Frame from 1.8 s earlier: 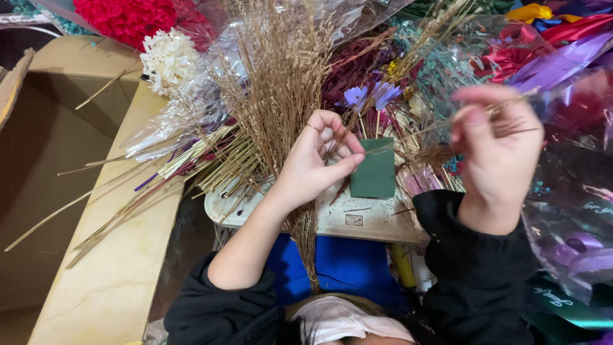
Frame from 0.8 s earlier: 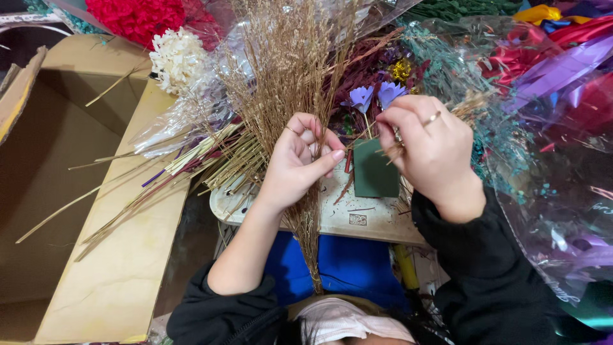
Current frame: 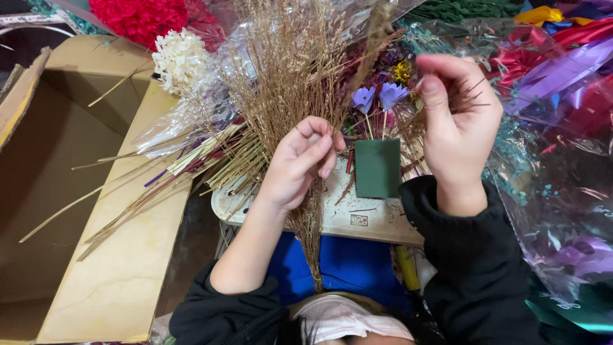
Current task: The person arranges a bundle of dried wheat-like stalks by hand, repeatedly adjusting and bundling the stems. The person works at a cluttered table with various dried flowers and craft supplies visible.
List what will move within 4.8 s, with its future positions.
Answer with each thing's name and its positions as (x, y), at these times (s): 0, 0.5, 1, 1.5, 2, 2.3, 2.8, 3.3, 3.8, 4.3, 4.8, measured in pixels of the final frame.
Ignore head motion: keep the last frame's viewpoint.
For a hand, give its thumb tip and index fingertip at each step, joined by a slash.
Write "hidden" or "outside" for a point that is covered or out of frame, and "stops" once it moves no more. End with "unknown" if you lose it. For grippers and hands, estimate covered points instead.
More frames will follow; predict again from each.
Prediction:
small bunch of dried golden sprigs: (441, 107) (423, 111) (415, 112) (440, 120) (467, 103) (468, 105) (507, 77) (487, 78) (462, 78) (465, 61) (468, 53)
single branching dried grass stem: (360, 69) (375, 65) (359, 73) (350, 67) (342, 74) (333, 72) (417, 92) (423, 85) (385, 67) (348, 50) hidden
left hand: (326, 139)/(328, 136) (326, 137)/(336, 136) (329, 157)/(330, 127) (327, 136)/(326, 131) (336, 142)/(334, 135) (336, 141)/(334, 133) (331, 144)/(329, 138) (328, 145)/(326, 139) (333, 145)/(331, 138) (339, 147)/(337, 140) (330, 141)/(334, 130)
right hand: (425, 80)/(426, 69) (408, 86)/(403, 79) (394, 88)/(399, 89) (403, 102)/(415, 97) (382, 113)/(366, 101) (381, 130)/(360, 117) (457, 68)/(453, 57) (545, 65)/(556, 50) (365, 116)/(341, 102) (354, 102)/(333, 89) (362, 96)/(340, 80)

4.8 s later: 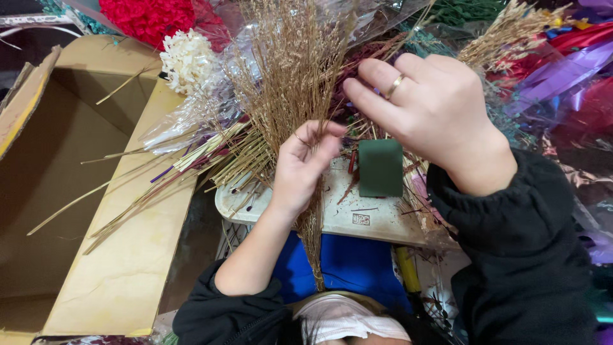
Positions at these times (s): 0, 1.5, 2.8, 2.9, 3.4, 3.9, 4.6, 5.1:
small bunch of dried golden sprigs: (479, 58) (408, 122) (522, 100) (554, 104) (479, 116) (411, 122) (484, 104) (511, 66)
single branching dried grass stem: hidden (372, 108) (410, 79) (415, 79) (372, 77) (379, 90) (376, 82) (377, 88)
left hand: (336, 143)/(340, 132) (353, 151)/(340, 146) (345, 152)/(327, 140) (345, 152)/(327, 140) (340, 157)/(320, 143) (338, 160)/(317, 147) (347, 152)/(332, 143) (345, 153)/(332, 143)
right hand: (371, 98)/(350, 82) (366, 113)/(370, 110) (607, 55)/(603, 39) (576, 69)/(584, 50) (389, 136)/(377, 124) (382, 114)/(386, 111) (431, 74)/(434, 78) (385, 90)/(355, 70)

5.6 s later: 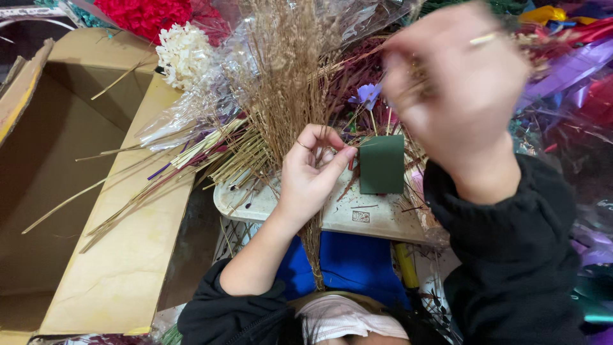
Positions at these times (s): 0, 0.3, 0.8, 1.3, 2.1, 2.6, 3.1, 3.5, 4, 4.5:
large tied bundle of dried golden stalks: (293, 103) (293, 103) (293, 103) (293, 103) (293, 103) (293, 103) (293, 103) (293, 103) (295, 114) (301, 114)
small bunch of dried golden sprigs: (450, 75) (508, 56) (462, 82) (483, 71) (367, 138) (357, 160) (367, 196) (351, 239) (370, 249) (392, 222)
single branching dried grass stem: (378, 75) (377, 72) (390, 83) (364, 122) (257, 113) hidden hidden hidden hidden hidden
left hand: (350, 152)/(338, 143) (345, 156)/(330, 145) (344, 159)/(331, 149) (344, 163)/(330, 151) (299, 159)/(272, 116) (296, 171)/(271, 144) (293, 172)/(244, 144) (326, 181)/(326, 163) (315, 157)/(287, 135) (315, 165)/(305, 159)
right hand: (405, 55)/(416, 43) (525, 11)/(515, 18) (404, 77)/(417, 60) (387, 96)/(380, 89) (360, 100)/(355, 110) (334, 142)/(338, 140) (343, 193)/(345, 190) (336, 240)/(339, 233) (366, 250)/(368, 244) (398, 194)/(399, 189)

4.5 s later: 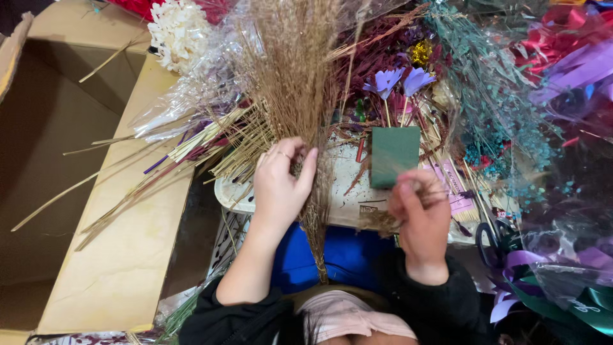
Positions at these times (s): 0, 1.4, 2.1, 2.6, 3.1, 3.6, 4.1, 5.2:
large tied bundle of dried golden stalks: (299, 100) (298, 112) (293, 115) (289, 113) (295, 109) (290, 104) stops
small bunch of dried golden sprigs: (395, 213) (353, 175) (367, 165) (366, 167) (350, 177) (365, 170) (377, 163) (391, 162)
left hand: (314, 153)/(303, 147) (305, 178)/(307, 171) (300, 180)/(303, 171) (298, 179)/(302, 170) (306, 174)/(302, 168) (300, 168)/(301, 165) (301, 167)/(299, 162) (302, 161)/(296, 155)
right hand: (401, 184)/(403, 178) (329, 168)/(336, 155) (347, 154)/(368, 111) (343, 159)/(342, 146) (322, 173)/(321, 164) (341, 158)/(340, 153) (368, 145)/(377, 123) (331, 175)/(319, 156)

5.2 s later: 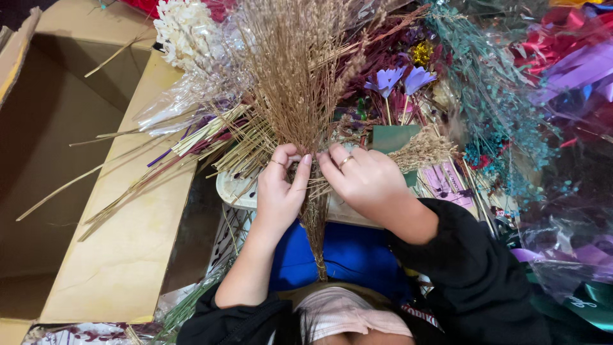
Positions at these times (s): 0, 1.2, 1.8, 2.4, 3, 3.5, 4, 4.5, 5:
small bunch of dried golden sprigs: (397, 161) (360, 150) (349, 154) (349, 158) (349, 163) (357, 166) (361, 164) (364, 165) (371, 164)
left hand: (308, 159)/(301, 152) (304, 157)/(304, 153) (314, 164)/(305, 153) (309, 161)/(305, 157) (310, 164)/(301, 156) (320, 176)/(305, 154) (329, 173)/(308, 150) stops
right hand: (337, 173)/(325, 154) (347, 144)/(340, 149) (326, 148)/(326, 148) (329, 150)/(331, 151) (320, 162)/(322, 156) (337, 157)/(339, 153) (341, 157)/(342, 151) (346, 152)/(342, 151) (353, 156)/(348, 145)

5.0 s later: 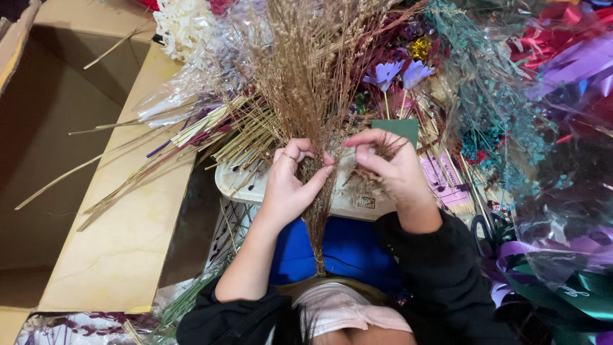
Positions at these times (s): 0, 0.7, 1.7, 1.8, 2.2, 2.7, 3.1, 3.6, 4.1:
large tied bundle of dried golden stalks: (308, 94) (306, 93) (299, 93) (299, 93) (294, 92) (296, 91) (294, 91) (293, 90) (287, 92)
small bunch of dried golden sprigs: (374, 163) (408, 151) (394, 149) (396, 150) (383, 165) (396, 155) (400, 155) (387, 158) (375, 166)
left hand: (328, 170)/(313, 148) (324, 165)/(309, 144) (319, 158)/(308, 143) (319, 158)/(307, 143) (309, 153)/(304, 140) (309, 151)/(304, 140) (307, 150)/(301, 139) (306, 148)/(298, 136) (303, 149)/(295, 137)
right hand: (355, 155)/(351, 144) (352, 155)/(345, 143) (390, 126)/(390, 120) (391, 128)/(388, 122) (364, 147)/(358, 148) (343, 156)/(330, 139) (347, 154)/(342, 140) (332, 169)/(320, 145) (322, 169)/(322, 159)

